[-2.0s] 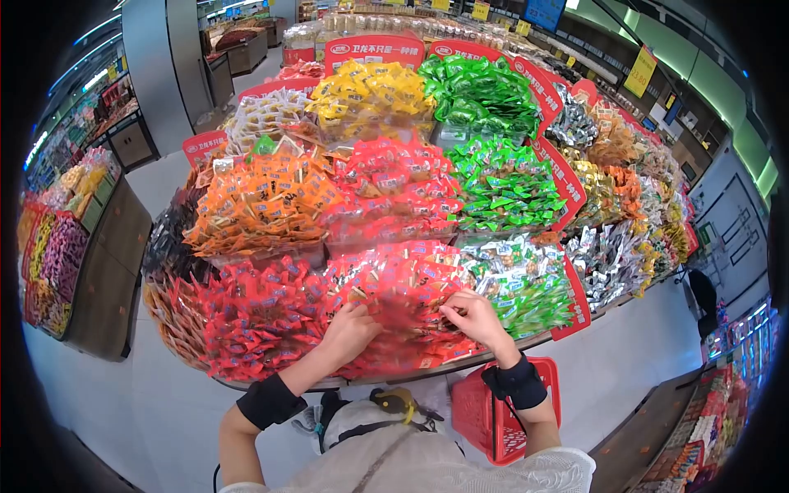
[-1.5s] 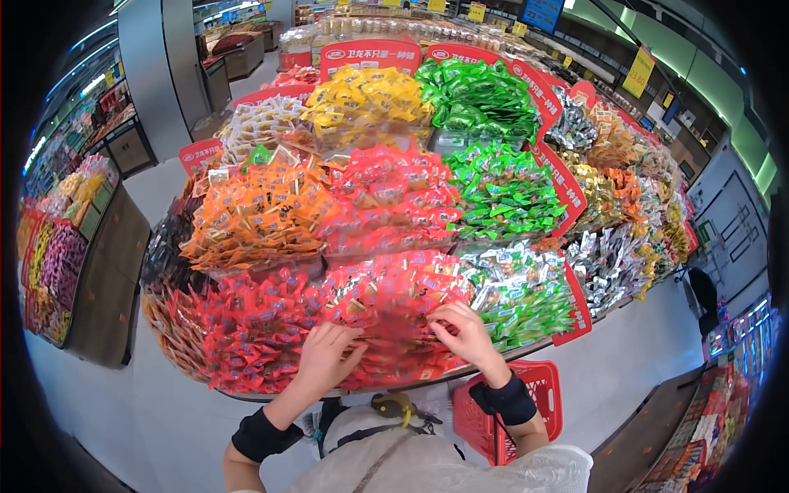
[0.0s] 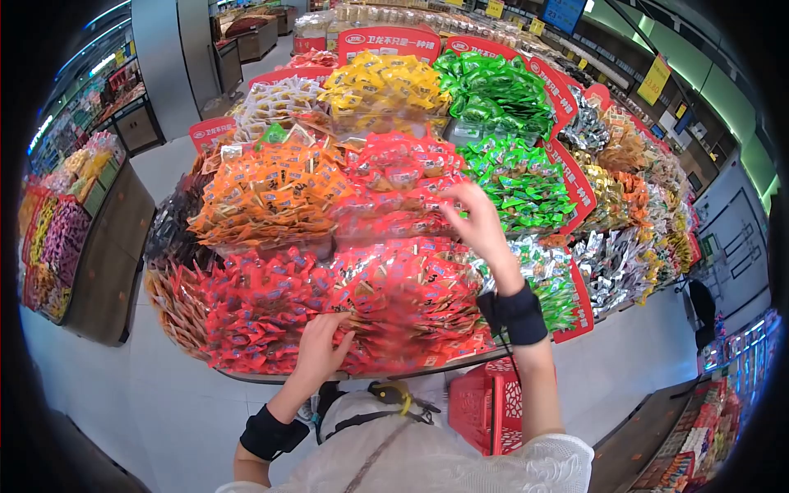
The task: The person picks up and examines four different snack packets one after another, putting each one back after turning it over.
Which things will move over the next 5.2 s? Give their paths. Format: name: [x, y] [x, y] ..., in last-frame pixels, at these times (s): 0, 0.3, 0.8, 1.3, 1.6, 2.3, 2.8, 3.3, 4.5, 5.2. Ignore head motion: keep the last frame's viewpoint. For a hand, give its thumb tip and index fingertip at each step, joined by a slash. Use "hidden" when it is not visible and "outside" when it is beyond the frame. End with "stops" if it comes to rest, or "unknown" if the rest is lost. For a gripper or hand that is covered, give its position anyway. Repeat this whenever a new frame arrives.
orange dried tofu snack packet: hidden hidden hidden hidden hidden hidden hidden hidden [343, 124] [316, 253]
left hand: [352, 336]/[348, 316] [345, 339]/[341, 320] [337, 339]/[332, 320] [337, 337]/[332, 319] [335, 341]/[329, 324] [344, 339]/[341, 319] [339, 330]/[335, 310] [324, 324]/[320, 303] [281, 336]/[276, 318] [278, 304]/[273, 282]
right hand: [444, 208]/[446, 197] [400, 163]/[400, 151] [409, 144]/[413, 135] [434, 159]/[436, 150] [431, 180]/[432, 171] [426, 189]/[428, 185] [459, 145]/[459, 141] [391, 135]/[391, 130] [359, 108]/[368, 108] [340, 223]/[339, 222]

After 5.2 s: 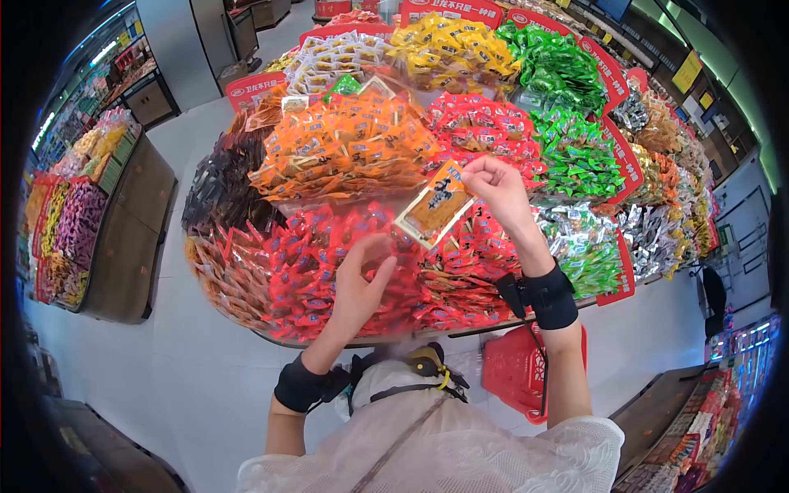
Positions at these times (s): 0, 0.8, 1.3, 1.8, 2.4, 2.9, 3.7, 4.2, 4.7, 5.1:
orange dried tofu snack packet: [435, 206] [437, 256] [432, 257] [433, 263] [431, 270] [432, 273] [427, 272] stops
left hand: [391, 260]/[383, 236] [423, 274]/[422, 260] [421, 274]/[419, 264] [425, 278]/[423, 271] [418, 286]/[418, 275] stops
right hand: [464, 176]/[462, 175] [445, 221]/[441, 222] [452, 235]/[450, 239] [452, 239]/[452, 245] [453, 246]/[447, 250] [456, 251]/[445, 256] [448, 249]/[448, 253] [448, 247]/[449, 253] [453, 243]/[446, 250] [457, 238]/[446, 246]

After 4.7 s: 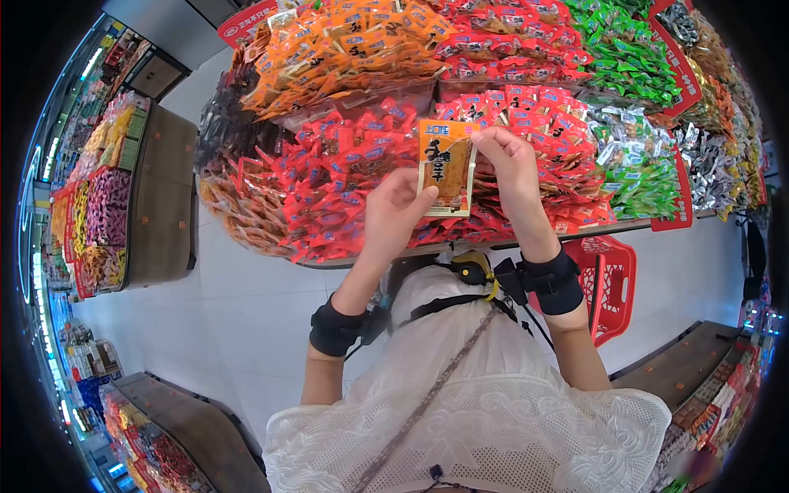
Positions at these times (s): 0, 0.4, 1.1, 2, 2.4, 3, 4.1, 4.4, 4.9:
orange dried tofu snack packet: [446, 168] [446, 167] [446, 170] [432, 152] [456, 150] [455, 156] stops
left hand: [434, 188]/[432, 177] [433, 187]/[431, 175] [433, 190]/[431, 177] [427, 193]/[437, 171] [453, 207]/[447, 186] [430, 183]/[430, 177] [433, 191]/[432, 187] stops
right hand: [478, 132]/[469, 142] [483, 127]/[470, 138] [483, 130]/[467, 138] [465, 150]/[450, 143] [482, 140]/[476, 137] stops

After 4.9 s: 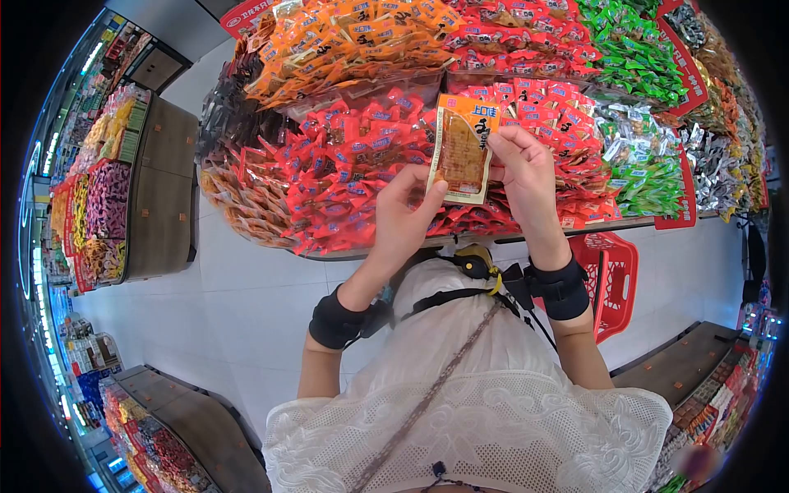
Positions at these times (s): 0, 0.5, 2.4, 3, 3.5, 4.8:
orange dried tofu snack packet: [465, 149] [467, 150] [469, 150] [470, 139] [430, 151] outside
left hand: [443, 183]/[441, 179] [445, 183]/[444, 181] [447, 186]/[445, 182] [447, 185]/[441, 151] [413, 171]/[403, 149] [403, 183]/[396, 163]
right hand: [495, 137]/[487, 133] [497, 138]/[489, 134] [500, 139]/[492, 135] [498, 135]/[500, 140] [468, 147]/[478, 115] outside

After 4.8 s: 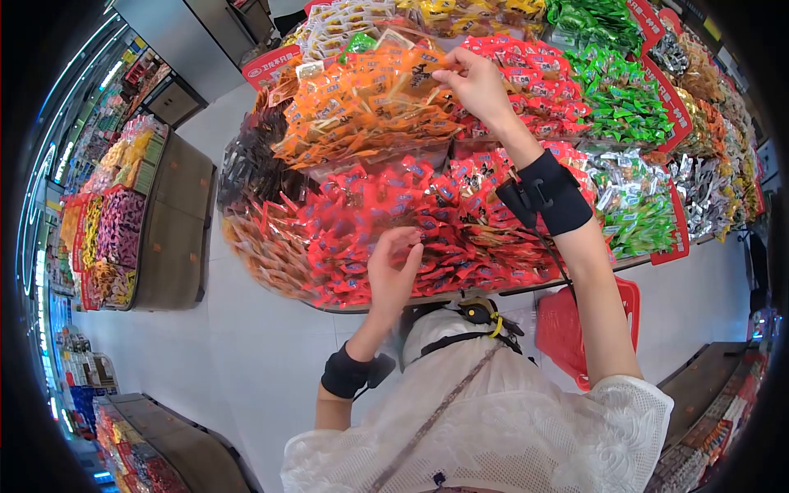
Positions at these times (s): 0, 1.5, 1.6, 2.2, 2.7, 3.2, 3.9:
left hand: [418, 246]/[412, 229] [419, 249]/[411, 233] [419, 249]/[411, 233] [443, 229]/[441, 212] [470, 40]/[459, 33] [434, 45]/[414, 49] [520, 43]/[525, 35]
right hand: [435, 71]/[442, 68] [398, 114]/[398, 114] [398, 115]/[397, 114] [532, 177]/[532, 166] [592, 215]/[593, 202] [609, 218]/[610, 207] [595, 205]/[594, 193]

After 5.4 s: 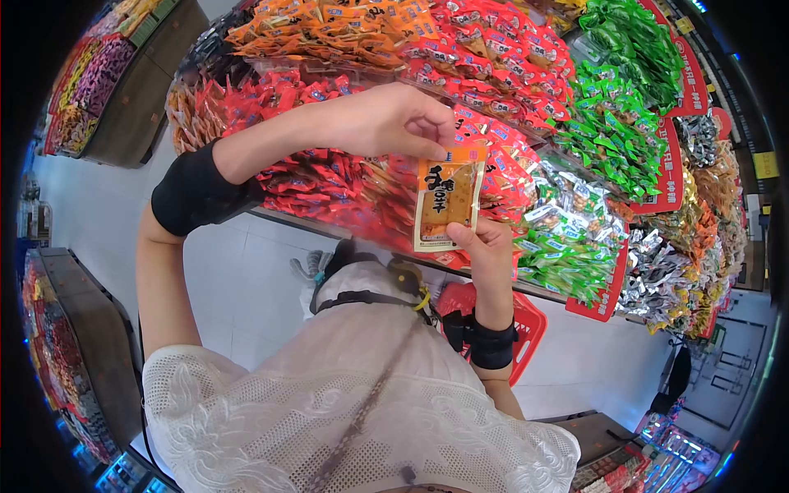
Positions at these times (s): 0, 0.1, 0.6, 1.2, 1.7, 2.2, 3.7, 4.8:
orange dried tofu snack packet: [449, 200] [449, 199] [448, 199] [447, 197] [412, 195] outside hidden hidden
left hand: [441, 157]/[437, 152] [439, 157]/[435, 152] [441, 157]/[437, 152] [440, 160]/[439, 151] [396, 192]/[411, 168] outside outside [390, 14]/[396, 3]
right hand: [451, 228]/[438, 220] [450, 227]/[438, 219] [450, 228]/[437, 219] [447, 225]/[437, 218] [429, 226]/[423, 215] [461, 206]/[458, 190] [454, 206]/[449, 192] [448, 212]/[441, 199]

